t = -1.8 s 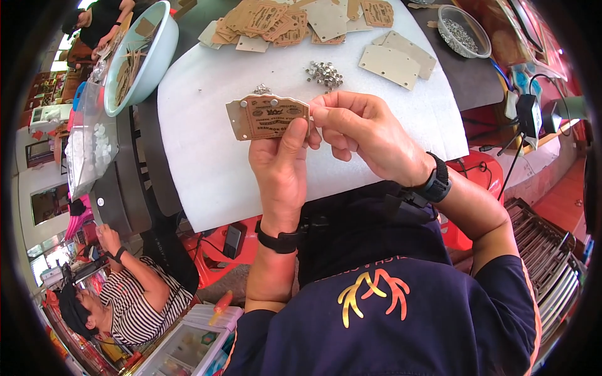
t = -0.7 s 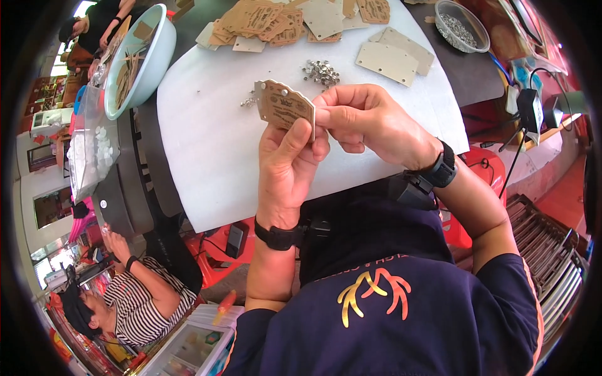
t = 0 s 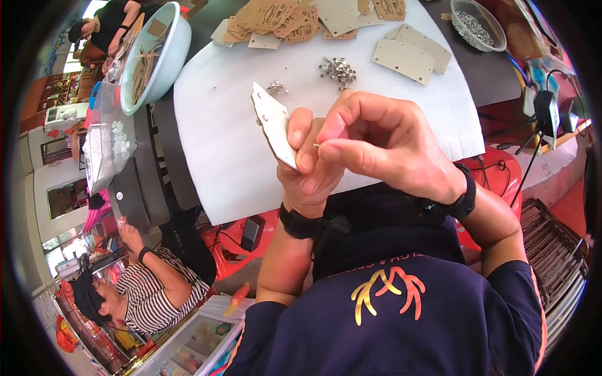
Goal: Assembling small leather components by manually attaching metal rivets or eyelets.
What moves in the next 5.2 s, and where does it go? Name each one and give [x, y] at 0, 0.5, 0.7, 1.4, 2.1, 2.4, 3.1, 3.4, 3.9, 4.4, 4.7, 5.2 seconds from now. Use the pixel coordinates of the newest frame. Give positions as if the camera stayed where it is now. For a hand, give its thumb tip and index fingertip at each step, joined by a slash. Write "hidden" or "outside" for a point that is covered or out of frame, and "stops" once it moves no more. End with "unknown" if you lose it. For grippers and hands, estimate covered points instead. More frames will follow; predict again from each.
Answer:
riveted brown printed leather label with grey backing: [274, 126] [266, 137] [270, 136] [277, 116] [283, 127] [284, 124] [267, 155] [271, 157] [258, 164] [269, 163] [274, 154] [282, 140]
small silver rivet post: [317, 146] [292, 176] [294, 175] [311, 145] hidden hidden [302, 186] [304, 193] [309, 194] [304, 202] [312, 186] hidden
left hand: [274, 154]/[291, 139] [280, 159]/[292, 156] [288, 159]/[295, 155] [293, 143]/[301, 127] [297, 154]/[301, 143] [302, 151]/[302, 140] [280, 175]/[289, 169] [264, 177]/[288, 182] [259, 165]/[284, 179] [268, 170]/[295, 180] [286, 175]/[296, 165] [311, 170]/[300, 154]
right hand: [330, 149]/[325, 143] [306, 180]/[304, 164] [308, 182]/[304, 164] [327, 153]/[320, 141] [325, 147]/[322, 144] [323, 164]/[325, 148] [318, 187]/[310, 177] [317, 192]/[312, 183] [317, 196]/[317, 188] [317, 200]/[316, 192] [325, 190]/[324, 181] [335, 168]/[331, 162]

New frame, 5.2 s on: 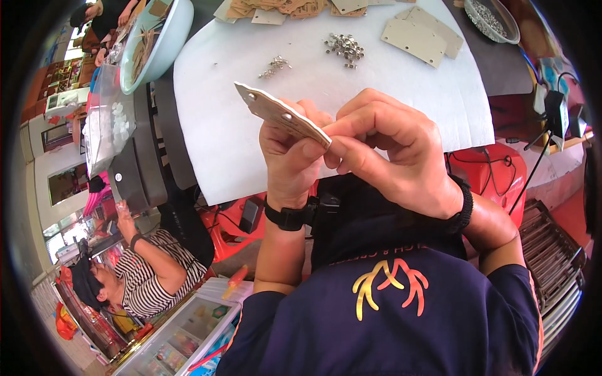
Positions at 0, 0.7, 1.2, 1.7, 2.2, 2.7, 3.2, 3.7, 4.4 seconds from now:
riveted brown printed leather label with grey backing: [282, 114] [289, 97] [290, 97] [290, 94] [294, 93] [297, 92] [293, 109] [271, 115] [273, 112]
left hand: [312, 147]/[301, 130] [328, 116]/[310, 89] [326, 119]/[319, 98] [324, 112]/[317, 95] [331, 109]/[318, 86] [332, 105]/[334, 93] [323, 124]/[330, 109] [295, 130]/[302, 116] [294, 126]/[303, 117]
right hand: [337, 145]/[334, 140] [346, 108]/[335, 110] [345, 99]/[332, 113] [346, 107]/[333, 105] [347, 103]/[337, 101] [348, 90]/[344, 100] [344, 110]/[338, 110] [397, 84]/[378, 88] [353, 65]/[358, 63]

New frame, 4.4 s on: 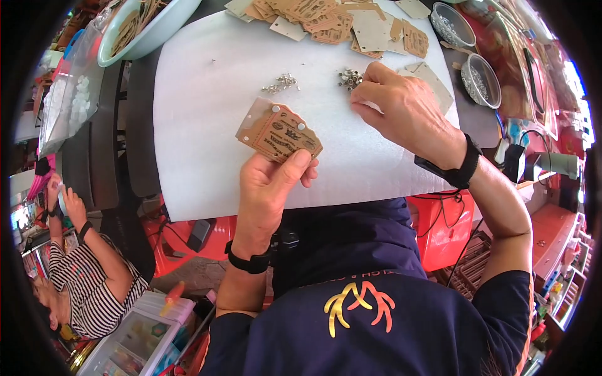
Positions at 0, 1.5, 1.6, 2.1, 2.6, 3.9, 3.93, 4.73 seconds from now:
riveted brown printed leather label with grey backing: [278, 133] [298, 111] [300, 110] [308, 109] stops
left hand: [300, 153]/[308, 144] [324, 126]/[328, 118] [325, 126]/[330, 117] [332, 127]/[337, 121] [335, 127]/[338, 122] stops
right hand: [363, 104]/[366, 102] [350, 138]/[349, 135] [352, 135]/[352, 132] [351, 132]/[352, 129] [353, 130]/[350, 130] [354, 132]/[354, 116] [355, 132]/[355, 117] [355, 131]/[350, 128]

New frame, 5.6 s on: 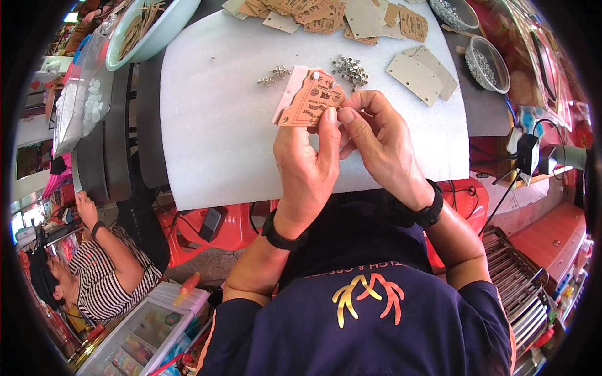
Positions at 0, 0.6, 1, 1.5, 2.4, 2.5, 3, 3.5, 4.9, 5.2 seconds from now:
riveted brown printed leather label with grey backing: [309, 98] [309, 98] [311, 97] [311, 97] [355, 95] [394, 92] [467, 108] [481, 108] stops
left hand: [331, 114]/[329, 104] [334, 116]/[329, 102] [333, 115]/[332, 102] [332, 113]/[328, 96] [335, 114]/[339, 97] [330, 114]/[331, 95] [469, 169]/[462, 157] [483, 146]/[488, 127] [468, 144]/[474, 126] [467, 144]/[475, 124]
right hand: [345, 111]/[342, 113] [347, 111]/[344, 114] [348, 110]/[342, 109] [349, 111]/[344, 108] [391, 118]/[384, 125] [430, 118]/[421, 125] [486, 119]/[481, 120] [493, 117]/[489, 122] [490, 117]/[493, 122] [496, 118]/[494, 117]

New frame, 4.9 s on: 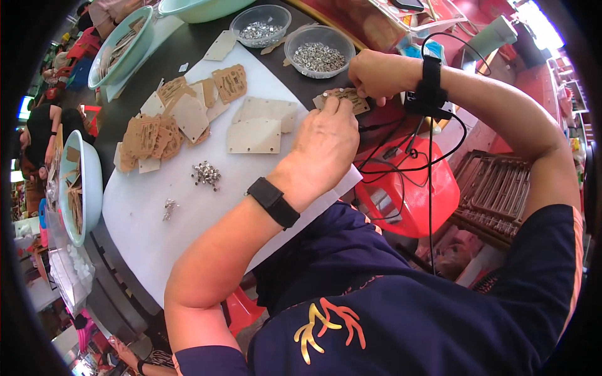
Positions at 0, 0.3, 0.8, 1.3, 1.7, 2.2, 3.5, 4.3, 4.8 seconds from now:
riveted brown printed leather label with grey backing: [341, 101] [343, 98] [349, 104] outside hidden hidden hidden hidden hidden
plain grey leather backing piece: [254, 136] [254, 136] [254, 136] [254, 136] [254, 136] [246, 141] [225, 214] [231, 213] [209, 216]
brown printed leather label: [229, 83] [229, 83] [229, 83] [229, 83] [229, 83] [229, 83] [229, 126] [240, 213] [215, 212]
left hand: [351, 140]/[347, 118] [351, 140]/[347, 115] [362, 152]/[359, 117] [289, 221]/[275, 192] [260, 244]/[247, 222] [239, 227]/[242, 207] [210, 222]/[221, 198] [221, 219]/[233, 194] [201, 227]/[203, 199]
right hand: [363, 92]/[370, 92] [368, 88]/[369, 87] [374, 108]/[372, 94] outside [265, 119]/[272, 94] [268, 140]/[267, 125] [225, 117]/[229, 113] [233, 199]/[218, 187] [230, 208]/[249, 202]

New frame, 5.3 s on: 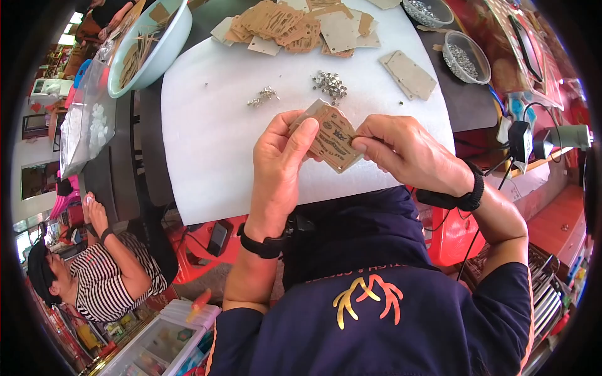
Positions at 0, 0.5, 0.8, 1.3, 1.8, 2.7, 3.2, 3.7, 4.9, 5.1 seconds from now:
plain grey leather backing piece: [325, 133] [327, 132] [328, 127] [322, 131] [323, 136] [287, 148] [268, 153] [262, 158] [270, 156] [270, 155]
brown printed leather label: [330, 137] [335, 137] [336, 146] [335, 139] [335, 142] [305, 150] [284, 153] [277, 157] [287, 156] [287, 154]
left hand: [309, 121]/[316, 113] [307, 120]/[321, 119] [301, 122]/[321, 121] [305, 125]/[325, 122] [304, 121]/[324, 119] [278, 135]/[288, 129] [257, 146]/[266, 135] [252, 155]/[260, 142] [264, 152]/[271, 139] [262, 150]/[270, 137]
right hand: [358, 144]/[364, 145] [359, 143]/[363, 142] [363, 143]/[366, 138] [365, 140]/[363, 133] [362, 139]/[361, 135] [324, 143]/[327, 141] [300, 143]/[305, 142] [285, 98]/[293, 93] [285, 92]/[293, 88] [302, 103]/[309, 99]

